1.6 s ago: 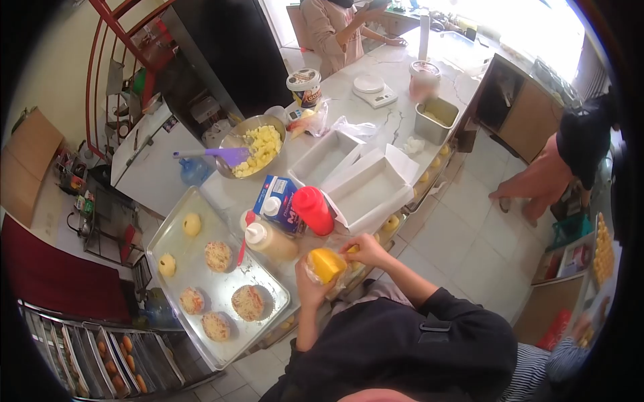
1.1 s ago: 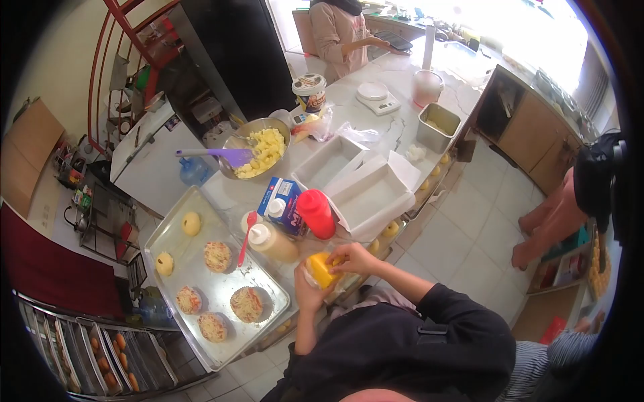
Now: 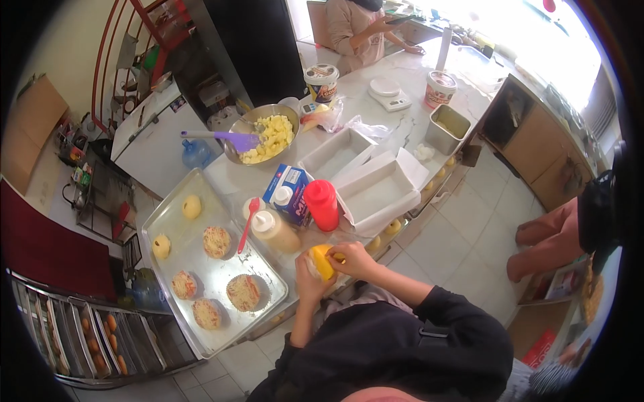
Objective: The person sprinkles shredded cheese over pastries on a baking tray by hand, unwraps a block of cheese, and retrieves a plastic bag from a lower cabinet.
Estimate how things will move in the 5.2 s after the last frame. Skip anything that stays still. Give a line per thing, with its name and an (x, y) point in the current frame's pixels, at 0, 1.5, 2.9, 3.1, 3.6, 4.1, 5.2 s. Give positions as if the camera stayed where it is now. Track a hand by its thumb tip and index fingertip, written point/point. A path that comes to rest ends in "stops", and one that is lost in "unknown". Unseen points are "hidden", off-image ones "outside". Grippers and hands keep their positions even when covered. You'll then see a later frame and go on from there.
small piece of cheese: (338, 257) hidden (536, 191) (547, 173) (561, 146) hidden hidden
wooden cabinet door with white inner face: (536, 146) (536, 146) (536, 146) (536, 146) (536, 146) (535, 145) (530, 133)
left hand: (336, 275)/(310, 254) (331, 264)/(304, 243) (511, 170)/(513, 168) (518, 141)/(519, 139) (543, 107)/(544, 107) (543, 94)/(545, 93) (544, 139)/(544, 129)
right hand: (332, 262)/(330, 257) (322, 261)/(321, 256) (537, 185)/(536, 188) (544, 166)/(545, 173) (561, 141)/(559, 140) (560, 148)/(561, 153) (548, 135)/(547, 137)

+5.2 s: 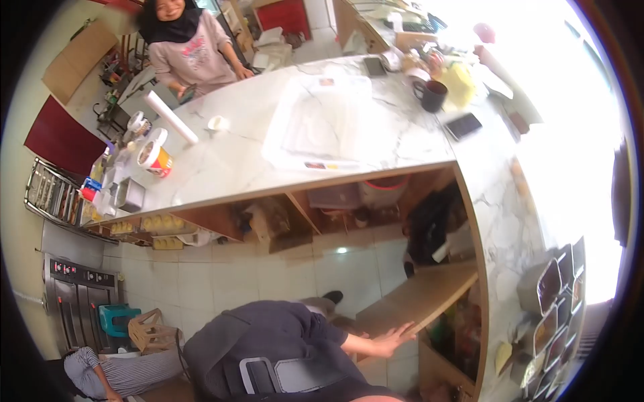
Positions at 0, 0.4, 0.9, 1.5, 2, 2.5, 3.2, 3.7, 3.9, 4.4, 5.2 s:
wooden cabinet door with white inner face: (418, 299) (410, 282) (410, 278) (402, 260) (392, 210) (396, 248) stops
clear plastic bag with food packets: hidden hidden hidden hidden (450, 326) (450, 326) hidden hidden hidden (424, 327) (363, 321)
left hand: (390, 339)/(416, 327) (375, 291)/(395, 279) (381, 294)/(390, 281) (374, 294)/(390, 265) (328, 185)/(335, 162) (382, 281)/(394, 268) (380, 288)/(387, 279) (367, 295)/(372, 289) (364, 297)/(368, 291) (386, 300)/(391, 296) (364, 315)/(368, 311)
right hand: (406, 343)/(409, 341) (330, 314)/(334, 316) (401, 335)/(389, 342) (429, 335)/(427, 333) (426, 331)/(424, 328) (447, 333)/(449, 333) (460, 325)/(460, 328) (461, 328)/(463, 330) (460, 333)/(461, 335) (438, 333)/(438, 329) (368, 322)/(374, 320)

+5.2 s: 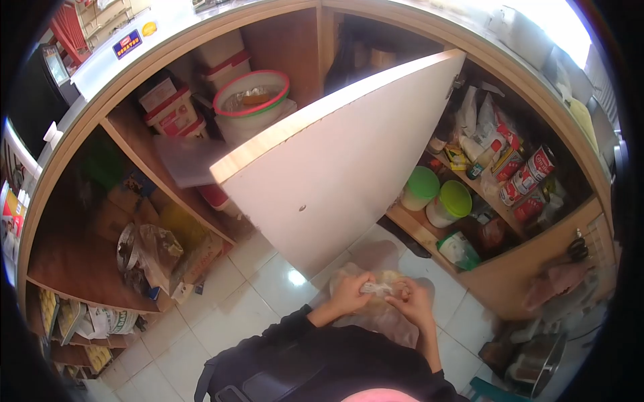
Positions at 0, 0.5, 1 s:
clear plastic bag with food packets: (380, 298) (391, 290) (380, 294)
left hand: (372, 292)/(373, 282) (355, 291)/(343, 291) (347, 292)/(350, 295)
right hand: (389, 297)/(396, 286) (440, 264)/(440, 276) (390, 307)/(392, 304)

